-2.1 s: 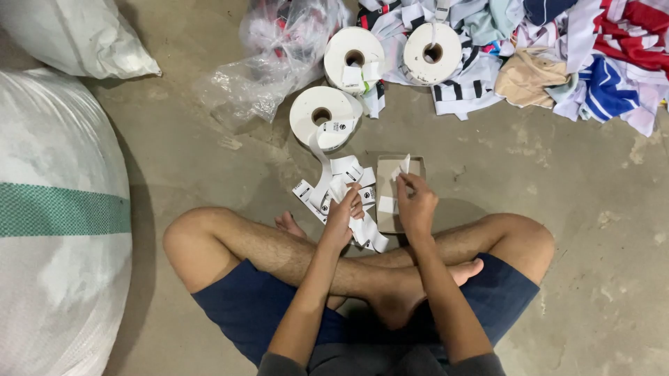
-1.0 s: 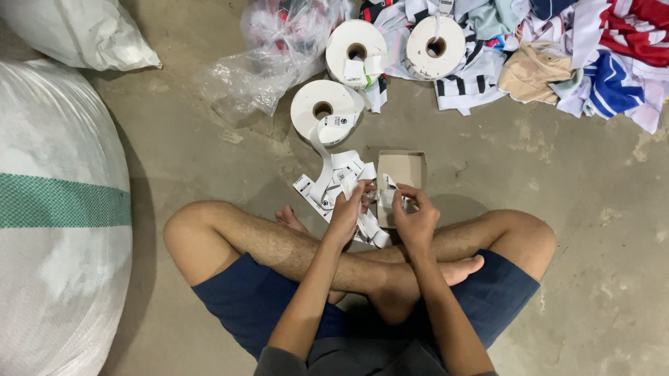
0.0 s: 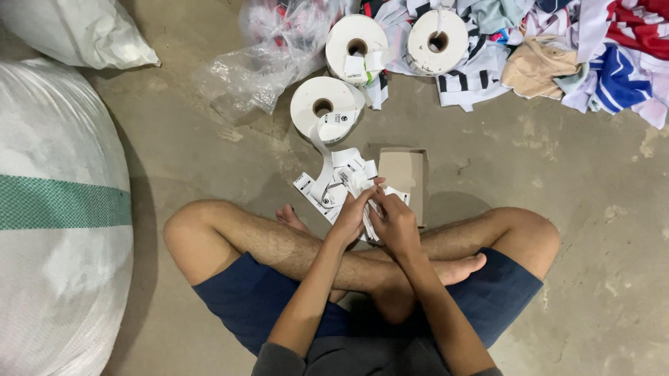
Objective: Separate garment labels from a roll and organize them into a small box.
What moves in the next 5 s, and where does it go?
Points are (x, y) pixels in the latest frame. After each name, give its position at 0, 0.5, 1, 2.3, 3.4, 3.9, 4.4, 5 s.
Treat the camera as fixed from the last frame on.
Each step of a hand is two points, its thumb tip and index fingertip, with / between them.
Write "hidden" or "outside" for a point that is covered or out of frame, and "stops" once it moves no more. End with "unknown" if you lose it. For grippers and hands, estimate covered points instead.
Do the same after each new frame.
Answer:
stack of cut white labels: (360, 188) (355, 201) (347, 189) (353, 189) (344, 186) (344, 185) (354, 192) (297, 188)
single white garment label: (397, 195) (397, 195) (390, 198) (383, 194) (389, 202) (391, 192) (401, 190) (387, 201)
left hand: (375, 184)/(380, 175) (351, 180)/(360, 173) (366, 188)/(362, 184) (386, 186)/(366, 187) (357, 188)/(342, 190) (357, 188)/(345, 190) (374, 191)/(364, 191) (307, 183)/(287, 188)
right hand: (371, 207)/(372, 200) (353, 226)/(352, 202) (396, 213)/(397, 192) (388, 194)/(388, 189) (386, 211)/(395, 196) (398, 191)/(399, 188) (416, 182)/(404, 187) (384, 200)/(383, 201)

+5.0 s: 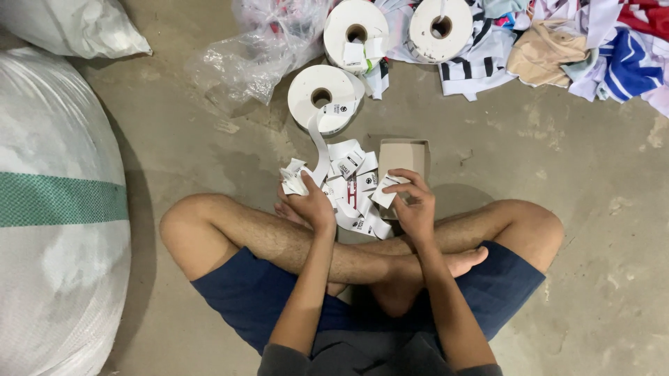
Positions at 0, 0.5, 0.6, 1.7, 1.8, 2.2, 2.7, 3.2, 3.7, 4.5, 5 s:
stack of cut white labels: (296, 178) (358, 182) (360, 183) (357, 184) (366, 197) (371, 199) (369, 199) (366, 204) (368, 199) (373, 188) (375, 179)
left hand: (306, 173)/(286, 178) (364, 172)/(381, 174) (371, 175)/(384, 174) (364, 176)/(372, 178) (365, 179)/(372, 180) (356, 171)/(373, 163) (390, 176)/(391, 178) (355, 173)/(364, 179) (373, 176)/(384, 181) (381, 179)/(369, 164) (387, 184)/(386, 177)
right hand: (385, 189)/(384, 190) (388, 186)/(393, 185) (390, 185)/(394, 183) (372, 202)/(393, 187) (366, 198)/(371, 187) (373, 190)/(375, 183) (375, 199)/(367, 199) (363, 199)/(358, 207) (375, 192)/(368, 189) (373, 187)/(372, 184) (378, 192)/(382, 182)

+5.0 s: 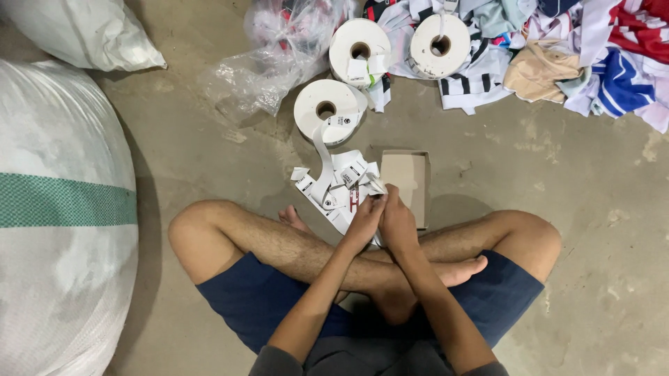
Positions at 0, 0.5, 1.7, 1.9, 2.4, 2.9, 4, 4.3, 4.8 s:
stack of cut white labels: (377, 188) (400, 182) (387, 176) (392, 186) (390, 174) (410, 173) stops
small cardboard box: (405, 187) (405, 187) (403, 184) (404, 189) (406, 182) (427, 178) stops
red thread snips: (353, 201) (353, 201) (353, 201) (353, 201) (353, 201) hidden (389, 186) (398, 186) (401, 192)
printed label strip: (330, 188) (330, 188) (330, 188) (330, 188) (330, 188) (330, 188) (365, 190) (368, 198) (370, 208)
left hand: (389, 193)/(388, 186) (384, 196)/(385, 182) (377, 203)/(378, 186) (380, 204)/(380, 187) (385, 206)/(387, 181) (362, 191)/(366, 175) (373, 206)/(373, 199) (370, 212)/(364, 207) (379, 196)/(376, 195)
right hand: (380, 201)/(384, 192) (405, 194)/(410, 186) (387, 198)/(388, 168) (418, 187)/(418, 179) (389, 181)/(403, 174) (397, 177)/(403, 176) (377, 183)/(381, 198) (384, 186)/(386, 191) (378, 191)/(390, 173)

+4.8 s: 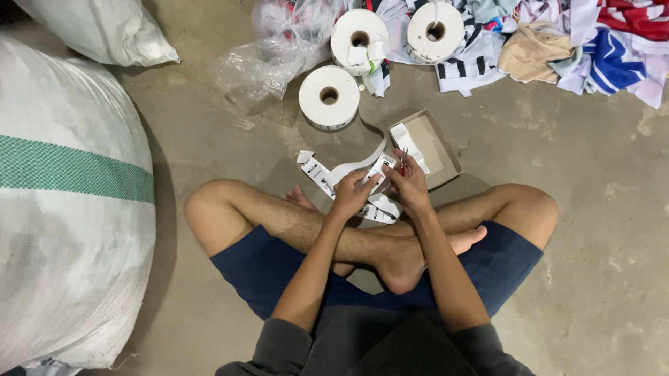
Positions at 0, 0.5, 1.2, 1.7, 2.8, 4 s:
printed label strip: (374, 173) (373, 167) (374, 160) (378, 154) (379, 148) (380, 145)
left hand: (382, 175)/(380, 176) (389, 191)/(378, 173) (378, 168)/(381, 160) (381, 164)/(383, 138) (381, 165)/(382, 141) (381, 160)/(380, 156)
right hand: (382, 169)/(393, 152) (384, 169)/(392, 150) (381, 162)/(391, 147) (386, 155)/(398, 141) (385, 159)/(400, 141) (384, 163)/(388, 156)

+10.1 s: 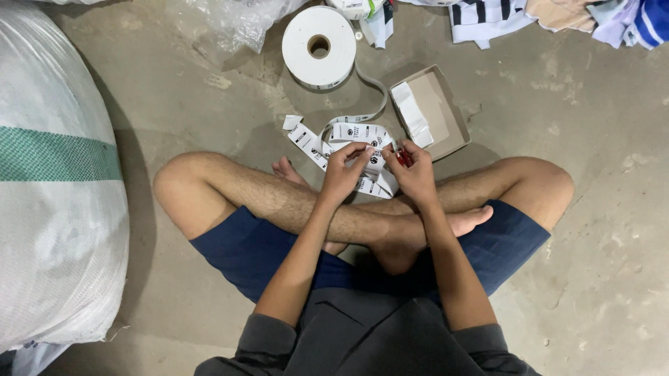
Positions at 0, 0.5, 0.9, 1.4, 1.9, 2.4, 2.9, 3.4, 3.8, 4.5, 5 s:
red thread snips: (402, 156) (402, 155) (395, 156) (391, 158) (391, 160) (393, 161) (394, 162) (393, 163) (394, 163) (401, 158) (390, 149)
printed label strip: (375, 149) (375, 151) (363, 151) (362, 157) (363, 157) (364, 158) (366, 157) (367, 159) (367, 159) (368, 159) (362, 152)
left hand: (372, 150)/(374, 146) (374, 153)/(375, 148) (353, 140)/(358, 143) (357, 144)/(360, 143) (357, 145)/(361, 143) (363, 147)/(366, 146) (366, 151)/(370, 150) (370, 154)/(372, 152) (370, 153)/(373, 152) (370, 152)/(374, 150) (352, 142)/(354, 141)
right hand: (382, 150)/(386, 151) (384, 152)/(385, 151) (394, 158)/(391, 157) (389, 166)/(393, 146) (387, 167)/(390, 148) (387, 166)/(398, 155) (386, 168)/(395, 158) (386, 167)/(396, 159) (387, 166)/(395, 159) (390, 159)/(403, 151) (382, 154)/(395, 148)

